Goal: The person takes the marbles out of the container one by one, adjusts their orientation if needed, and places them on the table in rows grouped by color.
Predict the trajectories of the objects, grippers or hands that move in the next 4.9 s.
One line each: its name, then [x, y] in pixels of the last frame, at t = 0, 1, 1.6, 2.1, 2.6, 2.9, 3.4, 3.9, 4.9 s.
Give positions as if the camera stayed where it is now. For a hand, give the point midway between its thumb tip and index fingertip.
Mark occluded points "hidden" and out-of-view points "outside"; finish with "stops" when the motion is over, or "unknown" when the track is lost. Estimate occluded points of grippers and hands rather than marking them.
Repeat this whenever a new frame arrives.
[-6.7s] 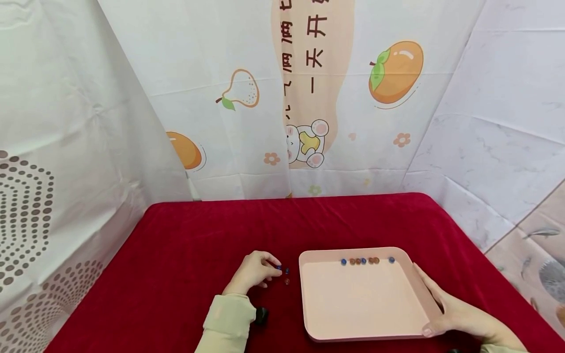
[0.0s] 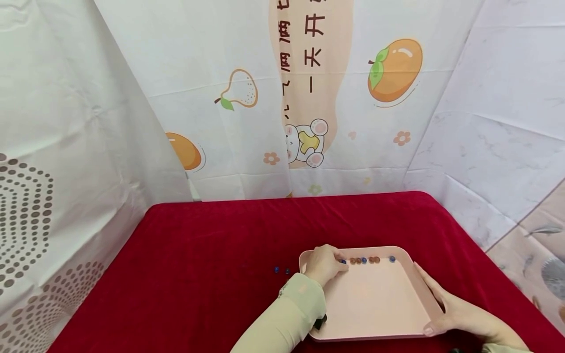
blue glass marble: [343, 262] [343, 263] [348, 262] [359, 265] [357, 264] [348, 259] [334, 259] [312, 257] [281, 254]
left hand: [348, 267] [345, 272] [352, 270] [363, 274] [362, 272] [354, 267] [339, 265] [317, 263] [284, 258]

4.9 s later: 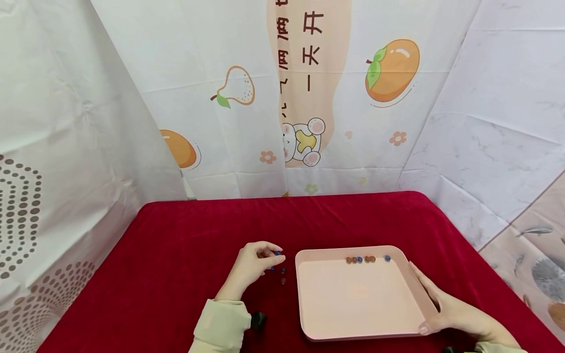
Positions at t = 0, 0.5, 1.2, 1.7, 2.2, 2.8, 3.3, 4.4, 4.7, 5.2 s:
blue glass marble: [278, 254] [271, 254] [265, 259] [262, 262] [261, 264] stops
left hand: [281, 257] [273, 259] [266, 263] [264, 267] [263, 270] [262, 272] [262, 272] [259, 262] [261, 253] [274, 246]

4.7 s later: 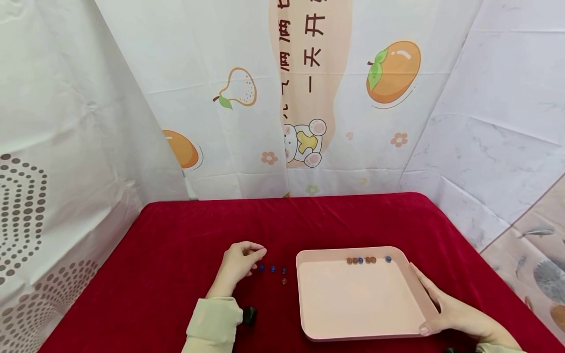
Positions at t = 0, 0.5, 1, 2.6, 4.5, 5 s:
left hand: [262, 253] [275, 246] [291, 237] [334, 234] [359, 258] [357, 262]

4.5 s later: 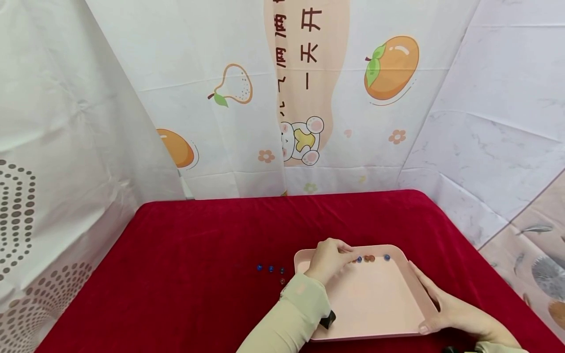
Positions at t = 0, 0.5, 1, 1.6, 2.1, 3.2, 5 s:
amber glass marble: hidden hidden hidden [349, 259] [349, 261] [352, 251] [332, 236]
left hand: [358, 258] [355, 261] [354, 265] [352, 269] [349, 273] [357, 258] [337, 241]

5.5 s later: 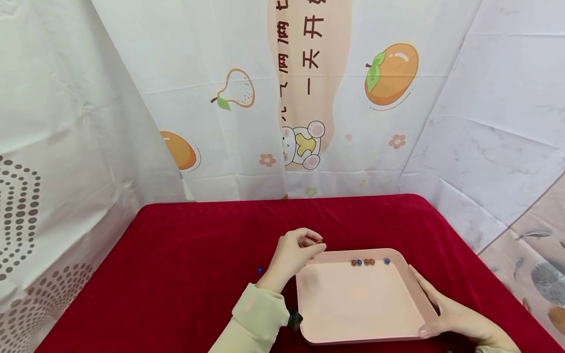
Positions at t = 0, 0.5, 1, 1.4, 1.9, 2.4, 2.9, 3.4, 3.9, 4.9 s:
amber glass marble: [320, 241] [310, 245] [298, 244] [290, 245] [282, 242] [268, 242] [262, 245] [262, 260] [267, 274] [271, 282]
left hand: [323, 246] [314, 249] [300, 249] [294, 248] [283, 246] [270, 245] [262, 249] [262, 266] [267, 280] [271, 289]

